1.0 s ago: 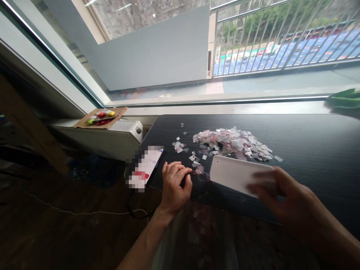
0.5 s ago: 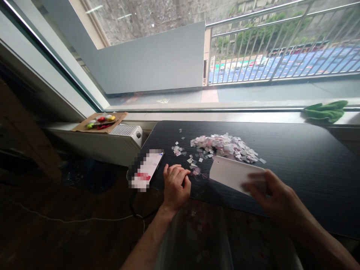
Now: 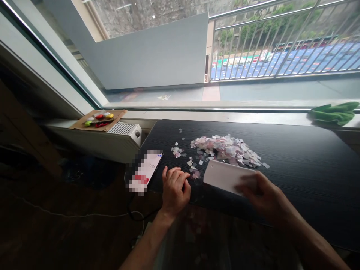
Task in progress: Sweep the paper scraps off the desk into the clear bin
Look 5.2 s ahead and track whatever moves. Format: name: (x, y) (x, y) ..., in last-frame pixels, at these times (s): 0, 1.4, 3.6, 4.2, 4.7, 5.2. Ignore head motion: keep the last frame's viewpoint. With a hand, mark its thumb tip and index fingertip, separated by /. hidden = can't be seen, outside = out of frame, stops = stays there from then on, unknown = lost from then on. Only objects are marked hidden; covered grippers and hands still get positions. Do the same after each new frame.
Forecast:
white plastic scraper: (231, 178) hidden hidden (279, 204) (275, 193) (262, 196)
left hand: (184, 179)/(190, 176) (183, 204)/(190, 200) (206, 196)/(213, 191) (225, 216)/(234, 213) (218, 220)/(227, 216) (185, 208)/(193, 201)

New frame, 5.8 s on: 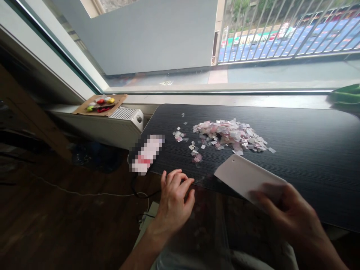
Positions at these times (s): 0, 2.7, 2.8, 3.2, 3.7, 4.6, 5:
white plastic scraper: (250, 181) (231, 168) (228, 167) (227, 165) (221, 165) (225, 164) (270, 172)
left hand: (188, 189)/(195, 182) (187, 175)/(191, 169) (188, 175)/(193, 168) (187, 177)/(192, 170) (188, 180)/(193, 174) stops
right hand: (254, 190)/(259, 188) (238, 177)/(242, 175) (236, 176)/(240, 175) (235, 175)/(239, 172) (231, 174)/(233, 169) (233, 172)/(233, 167) (277, 182)/(280, 175)

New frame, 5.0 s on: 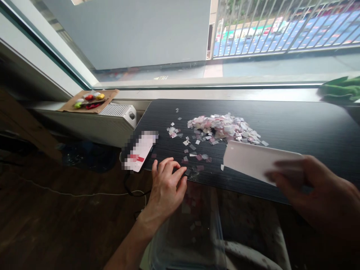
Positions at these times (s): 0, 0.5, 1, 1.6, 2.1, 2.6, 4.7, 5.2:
white plastic scraper: (262, 164) (295, 173) (280, 178) (288, 186) (217, 166) (224, 170) (225, 162) (245, 158)
left hand: (182, 176)/(187, 170) (185, 176)/(189, 171) (213, 193)/(222, 186) (208, 193)/(216, 187) (174, 184)/(181, 177) (177, 186)/(183, 178) (177, 183)/(184, 176) (186, 177)/(191, 169)
right hand: (269, 174)/(272, 167) (308, 182)/(309, 177) (296, 183)/(288, 177) (298, 192)/(298, 189) (225, 174)/(229, 175) (232, 177)/(237, 177) (231, 172)/(233, 166) (247, 169)/(252, 165)

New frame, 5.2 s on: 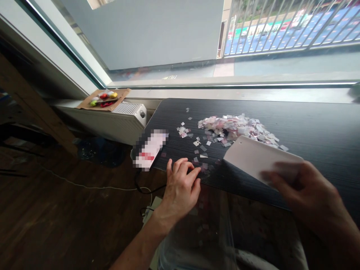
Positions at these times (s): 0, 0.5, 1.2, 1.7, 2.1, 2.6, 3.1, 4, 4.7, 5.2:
white plastic scraper: (262, 162) (244, 167) (256, 175) (245, 177) (238, 188) (235, 172) (232, 176) (233, 159) (223, 159) (217, 167)
left hand: (195, 179)/(201, 171) (195, 181)/(200, 174) (197, 179)/(201, 174) (196, 178)/(199, 174) (196, 185)/(201, 186) (193, 175)/(199, 173) (192, 181)/(196, 181) (187, 180)/(191, 176) (184, 179)/(189, 175) (178, 179)/(182, 182)
right hand: (263, 174)/(269, 170) (252, 177)/(255, 173) (260, 187)/(264, 182) (250, 188)/(255, 186) (248, 198)/(250, 196) (241, 181)/(246, 180) (241, 185)/(244, 184) (241, 170)/(244, 165) (232, 169)/(237, 168) (227, 174)/(232, 176)

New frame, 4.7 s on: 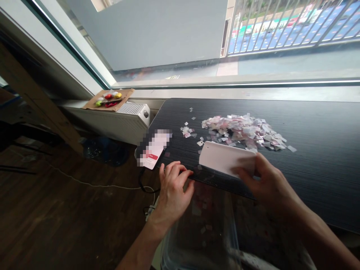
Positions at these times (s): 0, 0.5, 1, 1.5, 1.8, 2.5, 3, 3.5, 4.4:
white plastic scraper: (228, 160) (221, 168) (246, 154) (244, 158) (246, 162) (238, 162) (272, 162) (317, 162) (234, 148)
left hand: (188, 179)/(193, 175) (182, 179)/(185, 181) (182, 179)/(186, 180) (183, 179)/(187, 179) (183, 179)/(187, 179) (184, 177)/(187, 179) (188, 175)/(191, 176) stops
right hand: (237, 170)/(243, 169) (232, 175)/(237, 177) (251, 167)/(255, 164) (254, 167)/(257, 164) (258, 171)/(262, 169) (252, 172)/(256, 171) unknown

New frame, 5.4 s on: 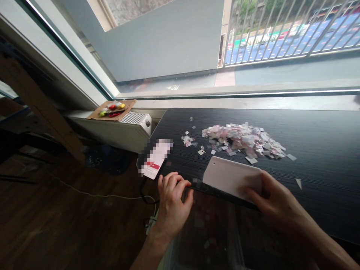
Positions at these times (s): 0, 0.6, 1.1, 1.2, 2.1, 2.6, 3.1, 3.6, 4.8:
white plastic scraper: (232, 178) (230, 173) (231, 180) (232, 182) (190, 156) (185, 151) (190, 153) (171, 135) (167, 137)
left hand: (186, 187)/(191, 186) (187, 187)/(192, 181) (191, 193)/(196, 191) (190, 192)/(196, 190) (177, 197)/(182, 194) (177, 196)/(183, 193) (178, 196)/(183, 192) (175, 196)/(181, 192) (173, 198)/(177, 193)
right hand: (244, 186)/(248, 188) (239, 183)/(243, 184) (243, 189)/(247, 191) (244, 191)/(248, 194) (204, 159)/(204, 158) (199, 154)/(200, 153) (204, 155)/(210, 154) (186, 136)/(181, 134) (183, 137)/(179, 134)

